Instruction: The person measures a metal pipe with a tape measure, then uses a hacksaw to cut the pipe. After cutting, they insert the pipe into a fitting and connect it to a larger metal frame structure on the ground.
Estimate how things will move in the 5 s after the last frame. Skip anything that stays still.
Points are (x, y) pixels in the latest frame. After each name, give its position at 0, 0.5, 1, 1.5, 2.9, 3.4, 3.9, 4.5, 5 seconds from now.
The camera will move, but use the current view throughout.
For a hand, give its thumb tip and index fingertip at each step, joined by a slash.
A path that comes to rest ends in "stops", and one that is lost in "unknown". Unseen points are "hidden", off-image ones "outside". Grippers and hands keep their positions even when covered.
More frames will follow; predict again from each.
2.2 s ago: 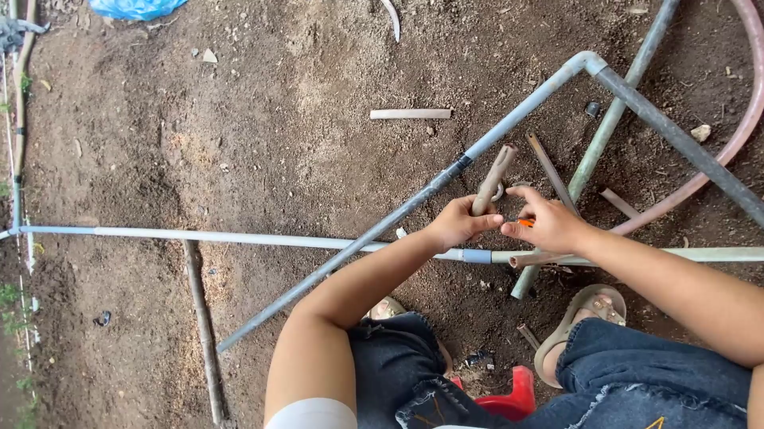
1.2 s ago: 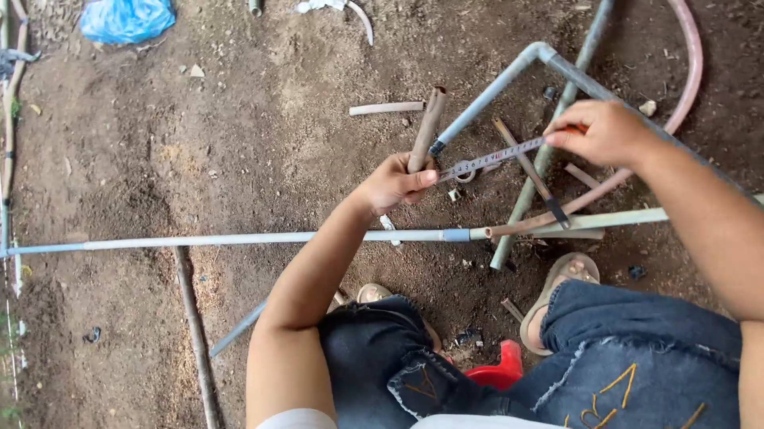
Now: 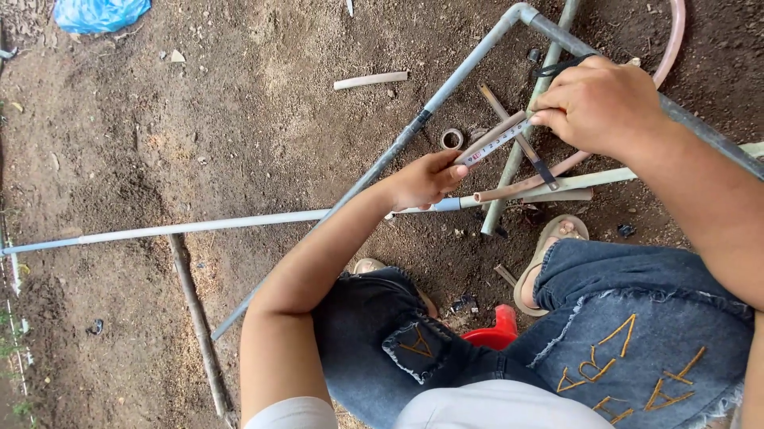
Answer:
short pinkish-brown tube piece: (489, 139) (479, 152) (444, 128) (414, 150) (428, 141) stops
slightly curved beige tube piece: (370, 79) (370, 79) (370, 79) (370, 79) (369, 96) (400, 97) (438, 144) (461, 163) (462, 177)
orange and black tape measure: (561, 110) (572, 112) (572, 138) (601, 127) (616, 166) (611, 160) (556, 143) (485, 192) (484, 195)
left hand: (466, 171)/(471, 175) (451, 177)/(468, 183) (429, 145)/(439, 163) (401, 178)/(405, 167) (389, 107)/(389, 92) (420, 91)/(426, 99) (455, 137)/(466, 127) (477, 137)/(484, 128) (484, 152)/(500, 148)
right hand: (536, 113)/(535, 110) (550, 113)/(550, 112) (542, 148)/(546, 144) (580, 136)/(583, 139) (595, 176)/(596, 173) (591, 167)/(593, 163) (540, 148)/(539, 148) (464, 202)/(474, 197) (466, 201)/(473, 196)

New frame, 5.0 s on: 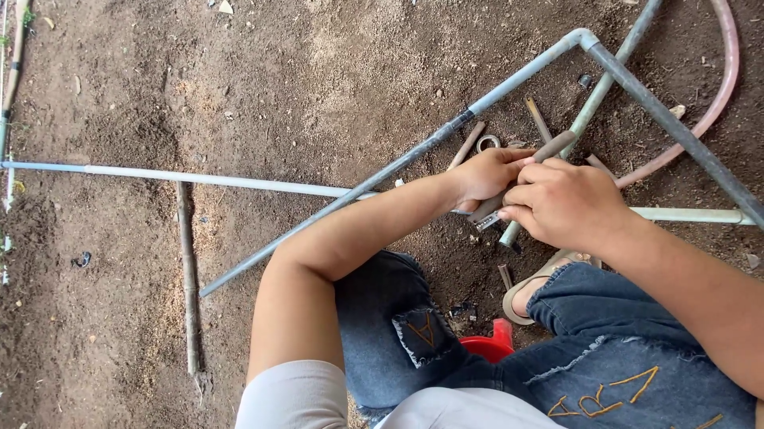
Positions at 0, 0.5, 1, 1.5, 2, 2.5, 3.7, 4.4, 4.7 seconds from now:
slightly curved beige tube piece: (519, 176) (530, 169) (502, 159) (508, 188) (512, 187) (519, 188) (544, 183) (523, 192) (506, 192)
orange and black tape measure: (525, 203) (613, 155) (639, 155) (588, 170) (587, 175) (584, 172) (662, 162) (651, 159) (640, 156)
left hand: (532, 162)/(545, 162) (530, 164)/(546, 156) (505, 148)/(505, 166) (524, 171)/(535, 175) (527, 178)/(538, 171) (527, 208)/(538, 167) (501, 219)/(530, 182) (508, 211)/(528, 193) (505, 207)/(528, 197)
right hand: (505, 205)/(513, 202) (568, 167)/(587, 155) (602, 161)/(610, 156) (558, 178)/(571, 175) (558, 185)/(568, 185) (556, 179)/(564, 174) (628, 165)/(630, 174) (615, 162)/(623, 164) (610, 160)/(618, 160)

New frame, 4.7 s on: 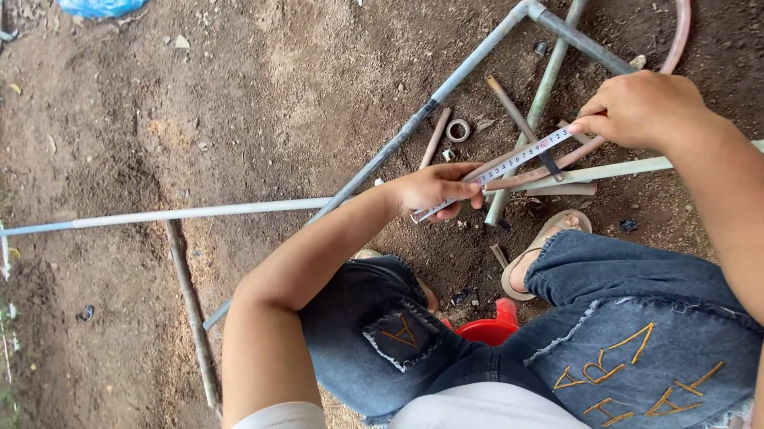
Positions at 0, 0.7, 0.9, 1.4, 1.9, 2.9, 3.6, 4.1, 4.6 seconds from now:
slightly curved beige tube piece: (472, 178) (400, 150) (398, 131) (388, 134) (371, 141) (389, 152) (408, 116) (365, 122) (385, 106)
orange and black tape measure: (599, 117) (606, 114) (627, 122) (607, 162) (526, 149) (464, 106) stops
hacksaw blade with black taped grip: (525, 129) (525, 129) (525, 129) (525, 129) (525, 129) (530, 118) (511, 69) (554, 82) (500, 102)
left hand: (476, 191)/(498, 178) (415, 127)/(422, 128) (402, 120)/(411, 124) (393, 123)/(402, 125) (370, 135)/(378, 143) (381, 142)/(395, 147) (405, 112)/(414, 115) (374, 115)/(360, 110) (435, 159)/(429, 152)
right hand: (571, 126)/(581, 124) (579, 132)/(571, 110) (605, 112)/(614, 67) (576, 135)/(584, 141) (503, 125)/(515, 142) (532, 162)/(546, 157) (487, 150)/(480, 154) (520, 142)/(504, 143) (499, 158)/(479, 161)

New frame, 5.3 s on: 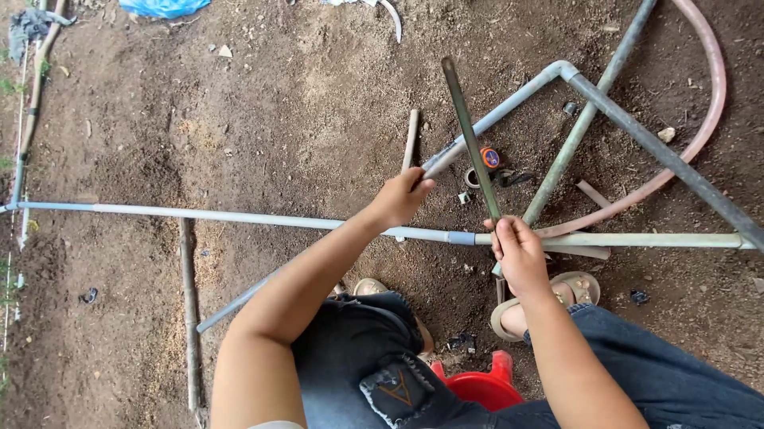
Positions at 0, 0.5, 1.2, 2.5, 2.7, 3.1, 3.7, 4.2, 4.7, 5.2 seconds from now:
short pinkish-brown tube piece: (439, 163) (439, 175) (454, 174) (440, 181) (438, 183) (436, 183) (433, 185) (430, 178) (445, 193) (463, 200)
hacksaw blade with black taped grip: (473, 149) (464, 159) (479, 182) (471, 180) (471, 180) (468, 181) (459, 194) (454, 182) (453, 143) (459, 134)
left hand: (437, 184)/(432, 182) (439, 188)/(436, 178) (451, 187)/(450, 175) (438, 191)/(436, 181) (438, 193)/(434, 184) (436, 191)/(434, 178) (432, 194)/(424, 194) (431, 188)/(426, 189) (439, 195)/(435, 200) (448, 203)/(450, 201)
right hand: (505, 220)/(487, 222) (482, 228)/(469, 248) (490, 237)/(480, 249) (482, 249)/(467, 256) (479, 253)/(467, 259) (480, 250)/(471, 271) (473, 261)/(482, 272) (470, 251)/(471, 270) (465, 218)/(467, 238) (471, 211)/(473, 228)

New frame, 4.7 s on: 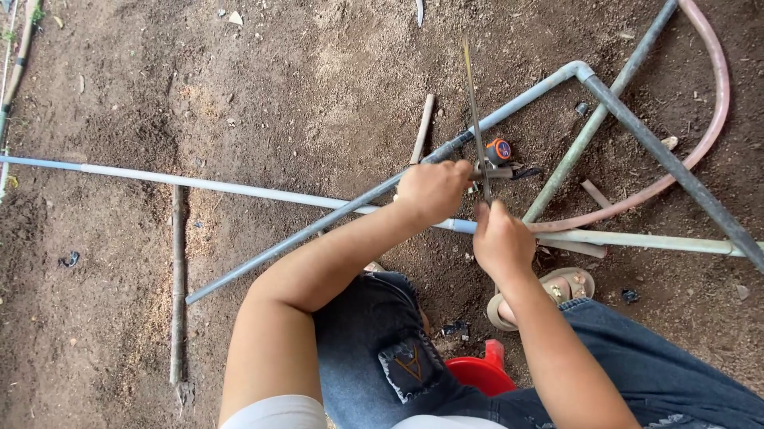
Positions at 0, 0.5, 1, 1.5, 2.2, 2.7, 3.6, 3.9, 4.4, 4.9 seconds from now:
short pinkish-brown tube piece: (473, 174) (487, 182) (474, 160) (476, 168) (458, 140) (440, 125) (448, 131) (483, 168) (471, 155) (495, 193)
hacksaw blade with black taped grip: (477, 131) (485, 122) (491, 131) (483, 141) (473, 151) (464, 158) (464, 154) (487, 129) (484, 139) (504, 143)
left hand: (460, 179)/(455, 185) (468, 188)/(469, 188) (456, 171)/(453, 174) (454, 177)/(455, 181) (441, 149)/(440, 152) (432, 142)/(428, 140) (431, 147)/(433, 151) (463, 174)/(462, 175) (455, 166)/(448, 169) (474, 194)/(469, 199)
right hand: (482, 204)/(481, 226) (490, 197)/(488, 216) (494, 213)/(489, 237) (491, 215)/(489, 240) (482, 222)/(480, 243) (482, 228)/(480, 249) (482, 219)/(481, 233) (485, 194)/(489, 212) (490, 202)/(483, 215) (501, 214)/(501, 233)

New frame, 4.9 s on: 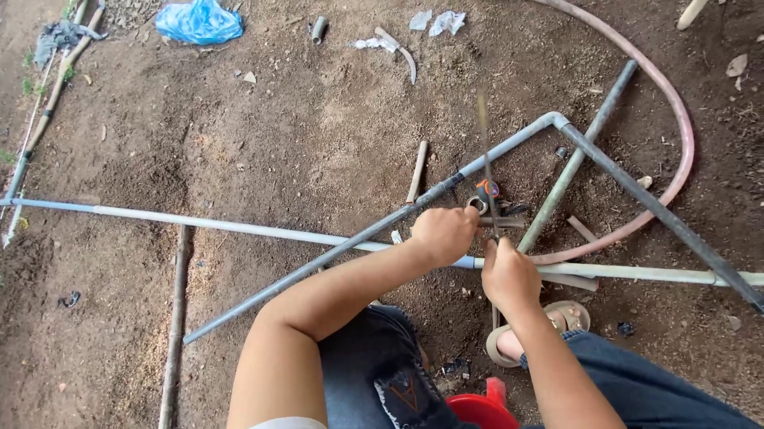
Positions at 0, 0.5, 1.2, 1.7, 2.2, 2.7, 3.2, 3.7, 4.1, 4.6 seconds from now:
short pinkish-brown tube piece: (483, 222) (430, 166) (465, 182) (471, 189) (451, 181) (463, 188) (475, 202) (464, 188) (438, 172) (465, 185)
hacksaw blade with black taped grip: (489, 176) (460, 225) (477, 188) (475, 162) (458, 184) (465, 160) (481, 148) (469, 180) (464, 237) (563, 197)
left hand: (464, 223)/(460, 228) (419, 175)/(418, 170) (456, 191)/(445, 194) (458, 197)/(451, 199) (434, 186)/(427, 191) (454, 197)/(442, 200) (457, 207)/(454, 209) (455, 198)/(445, 205) (435, 182)/(424, 183) (459, 196)/(452, 197)
right hand: (491, 241)/(492, 260) (480, 295)/(472, 295) (484, 260)/(491, 276) (483, 225)/(484, 249) (475, 241)/(472, 258) (474, 229)/(473, 249) (476, 218)/(477, 241) (478, 239)/(476, 261) (475, 296)/(470, 302) (532, 272)/(516, 285)

